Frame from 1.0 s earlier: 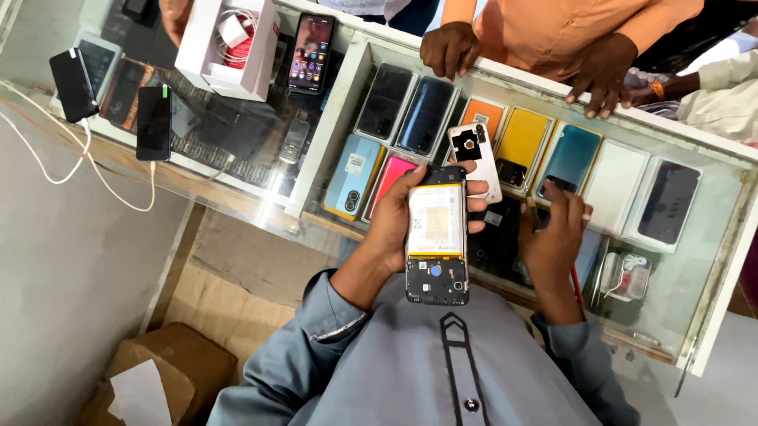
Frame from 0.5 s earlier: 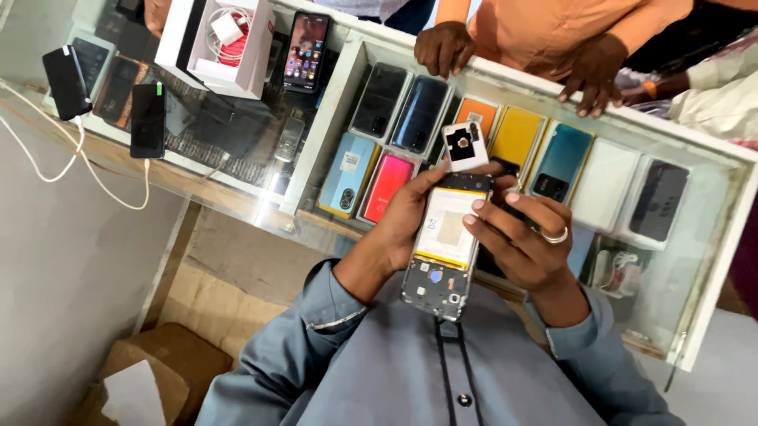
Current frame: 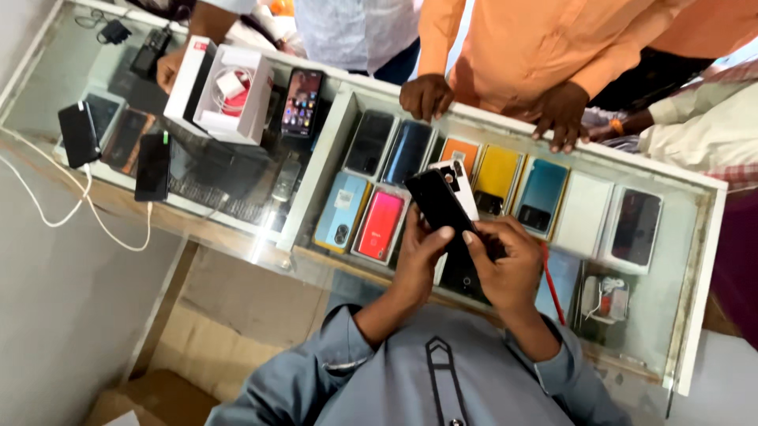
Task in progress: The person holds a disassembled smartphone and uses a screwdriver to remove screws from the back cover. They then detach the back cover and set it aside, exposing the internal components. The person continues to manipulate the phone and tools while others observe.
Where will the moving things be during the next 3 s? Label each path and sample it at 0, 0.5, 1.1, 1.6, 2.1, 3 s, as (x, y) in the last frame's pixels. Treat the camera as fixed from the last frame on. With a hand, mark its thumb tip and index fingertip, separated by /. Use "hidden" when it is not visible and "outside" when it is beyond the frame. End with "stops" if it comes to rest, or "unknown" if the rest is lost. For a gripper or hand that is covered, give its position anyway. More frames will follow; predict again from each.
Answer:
black smartphone with its back cover off: (444, 215) (449, 229) (448, 229) (448, 227) (453, 226) (457, 227)
left hand: (443, 230)/(434, 197) (465, 245)/(453, 202) (473, 250)/(449, 199) (474, 246)/(447, 194) (441, 219)/(442, 198) (428, 215)/(441, 198)
right hand: (466, 237)/(476, 228) (481, 227)/(473, 224) (472, 226)/(472, 223) (478, 223)/(478, 221) (485, 217)/(480, 207) (469, 252)/(492, 195)

